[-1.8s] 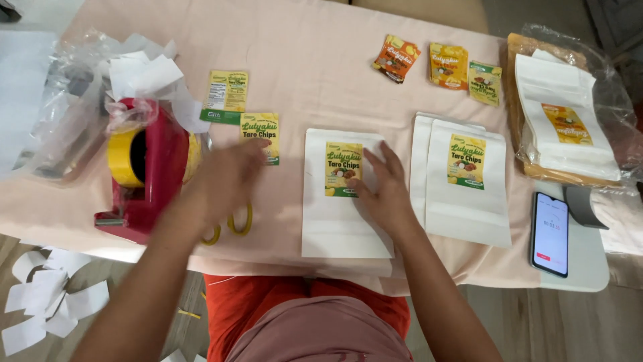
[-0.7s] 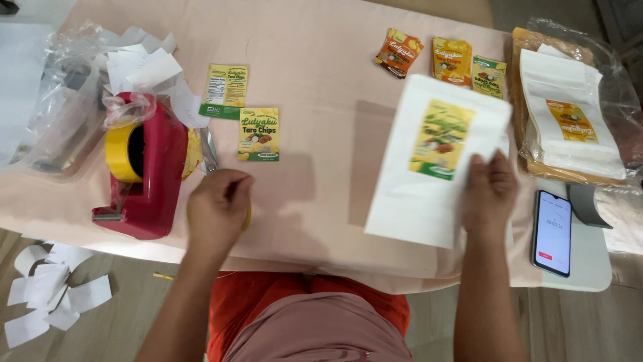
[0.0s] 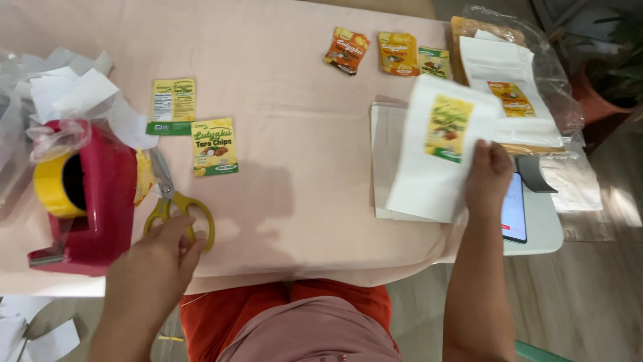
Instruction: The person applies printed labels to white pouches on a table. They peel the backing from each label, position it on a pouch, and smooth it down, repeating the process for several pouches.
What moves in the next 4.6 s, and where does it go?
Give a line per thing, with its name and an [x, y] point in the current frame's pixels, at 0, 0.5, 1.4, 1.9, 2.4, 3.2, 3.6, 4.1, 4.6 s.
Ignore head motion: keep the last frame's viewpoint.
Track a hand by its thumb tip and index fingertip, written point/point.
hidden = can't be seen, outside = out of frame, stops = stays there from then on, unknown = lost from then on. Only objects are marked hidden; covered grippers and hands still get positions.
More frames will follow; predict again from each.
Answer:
white pouch with yellow-green label: [442, 149] [413, 165] hidden hidden hidden hidden hidden hidden hidden
stack of white pouches with yellow-green labels: [387, 161] [387, 161] [337, 164] [329, 237] [335, 252] [331, 259] [341, 200] [333, 198] [343, 150]
left hand: [199, 247]/[190, 223] [282, 236]/[284, 220] [321, 221]/[312, 173] [328, 251]/[323, 179] [333, 255]/[323, 184] [337, 258]/[322, 191] [293, 239]/[283, 198] [277, 216]/[277, 198] [294, 183]/[293, 166]
right hand: [483, 142]/[475, 156] [402, 165]/[454, 145] [353, 172]/[352, 156] [336, 214]/[326, 186] [335, 220]/[325, 189] [332, 229]/[318, 185] [362, 195]/[366, 159] [332, 195]/[338, 159] [349, 185]/[354, 156]

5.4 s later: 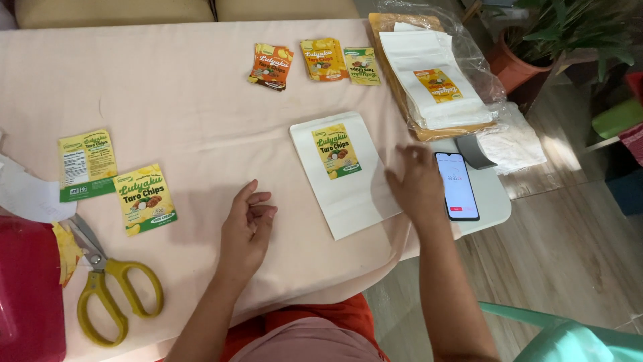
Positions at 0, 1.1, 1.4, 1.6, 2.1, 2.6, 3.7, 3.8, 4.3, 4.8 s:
stack of white pouches with orange labels: [434, 81] [423, 68] [410, 54] [345, 139] [300, 269] [280, 232] [275, 278] [272, 277] [262, 281] [265, 267]
left hand: [268, 215]/[254, 183] [264, 217]/[261, 193] [266, 218]/[264, 195] [235, 195]/[256, 184] [272, 269]/[278, 236] [237, 258]/[234, 237] [221, 265]/[222, 244] [221, 265]/[220, 243] [220, 264]/[219, 243] [214, 264]/[215, 246]
right hand: [389, 171]/[400, 148] [427, 92]/[435, 84] [465, 66]/[459, 64] [428, 114]/[405, 104] [376, 262]/[349, 238] [320, 232]/[307, 242] [294, 308]/[282, 252] [287, 309]/[276, 252] [249, 301]/[240, 250] [265, 258]/[255, 223]

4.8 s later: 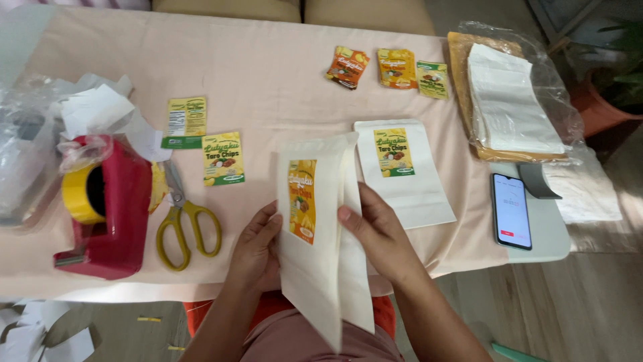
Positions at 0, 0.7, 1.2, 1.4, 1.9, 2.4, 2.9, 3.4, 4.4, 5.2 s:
stack of white pouches with orange labels: [320, 231] [291, 168] [363, 152] [499, 78] [527, 124] [506, 117] [517, 128] stops
yellow-green Taro Chips front label: [223, 158] [223, 158] [223, 158] [223, 158] [220, 166] [178, 120] [172, 131] [175, 141] hidden hidden
yellow-green nutrition label: [185, 123] [185, 123] [185, 123] [185, 123] [185, 123] [181, 142] [176, 163] [177, 170] hidden hidden
bunch of yellow-green Taro Chips labels: [432, 79] [432, 79] [432, 79] [432, 79] [432, 79] [432, 79] [423, 85] [423, 85] [284, 203] [278, 232]
white backing paper piece: [147, 139] [147, 139] [147, 139] [147, 139] [147, 139] hidden hidden hidden [114, 170] [177, 178]
left hand: [278, 218]/[281, 205] [277, 201]/[261, 170] [305, 192]/[305, 176] [273, 192]/[267, 158] [231, 182]/[194, 144] [175, 128]/[156, 124] [185, 140]/[144, 140] [189, 152]/[140, 137] [242, 208]/[249, 206] [257, 233]/[261, 206]
right hand: [338, 205]/[330, 181] [336, 201]/[342, 170] [394, 187]/[402, 171] [507, 143]/[524, 118] [542, 155]/[550, 143] [508, 114]/[513, 99] [426, 96]/[436, 102] [413, 106]/[428, 99] [319, 203]/[305, 189] [312, 212]/[303, 195]

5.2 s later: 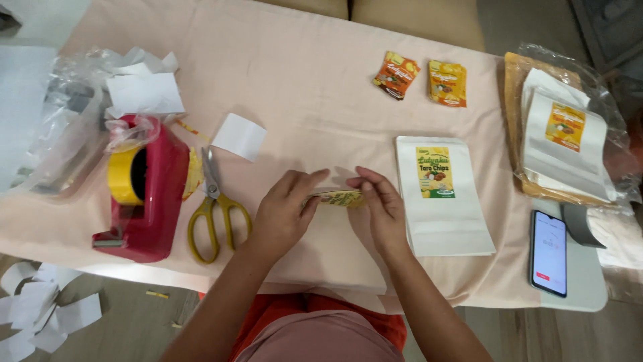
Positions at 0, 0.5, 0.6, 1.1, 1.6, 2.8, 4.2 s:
bunch of yellow-green Taro Chips labels: [338, 197] [331, 196] [338, 193] [344, 188] [344, 194] [347, 199] [359, 206]
left hand: [316, 196]/[327, 170] [316, 199]/[329, 189] [312, 195]/[325, 185] [325, 197]/[329, 184] [319, 196]/[323, 201] [320, 192]/[322, 184] [327, 168]/[332, 165]
right hand: [368, 185]/[361, 168] [349, 189]/[338, 178] [350, 193]/[362, 166] [345, 195]/[353, 184] [349, 198]/[354, 186] [357, 205]/[361, 191] [366, 200]/[365, 186]

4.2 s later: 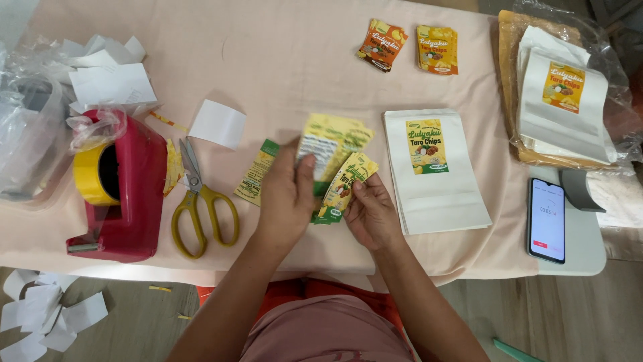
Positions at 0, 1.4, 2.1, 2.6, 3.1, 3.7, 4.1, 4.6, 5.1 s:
stack of white pouches with yellow-green labels: [435, 171] [435, 171] [435, 171] [435, 171] [435, 171] [435, 171] [435, 171] [430, 161] [403, 163]
bunch of yellow-green Taro Chips labels: [346, 187] [364, 172] [351, 179] [352, 179] [354, 179] [474, 71] [477, 49] [484, 61] [484, 61]
bunch of yellow-green nutrition labels: [330, 149] [277, 168] [263, 173] [263, 173] [263, 173] [280, 146] [276, 133] [263, 127] [230, 142]
yellow-green nutrition label: hidden hidden hidden hidden [277, 144] [282, 141] [277, 125] [265, 124] [238, 122]
left hand: [305, 150]/[313, 146] [272, 173]/[266, 153] [330, 182]/[330, 172] [335, 177]/[331, 182] [268, 134]/[271, 133] [289, 170]/[265, 133] [282, 156]/[266, 127] [271, 156]/[251, 120] [288, 152]/[269, 120]
right hand: [354, 180]/[353, 166] [374, 170]/[375, 158] [362, 175]/[365, 161] [363, 176]/[364, 165] [370, 172]/[371, 162] [477, 80]/[493, 57] [490, 46]/[509, 16] [436, 147]/[468, 117] [421, 153]/[451, 122]

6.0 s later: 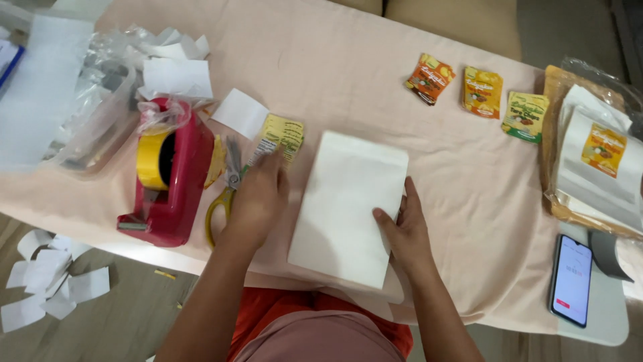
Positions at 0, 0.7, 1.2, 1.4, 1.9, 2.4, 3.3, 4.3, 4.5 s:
stack of white pouches with yellow-green labels: [349, 208] [326, 215] [331, 213] stops
yellow-green nutrition label: [275, 145] [269, 153] [341, 193] [367, 224] [372, 243] [374, 241] [382, 234] [388, 239] [385, 242]
left hand: [282, 173]/[283, 155] [257, 156]/[247, 145] [330, 202]/[325, 197] [353, 230]/[351, 224] [344, 223]/[350, 222] [352, 228]/[352, 227] [349, 223]/[350, 223] [353, 225]/[359, 228] [357, 225]/[362, 230]
right hand: [377, 211]/[410, 182] [353, 218]/[381, 182] [371, 204]/[376, 174] [361, 208]/[365, 194] [352, 225]/[358, 219] [355, 226]/[362, 222] [360, 222]/[366, 220] [365, 224]/[370, 221] [366, 227]/[368, 224]

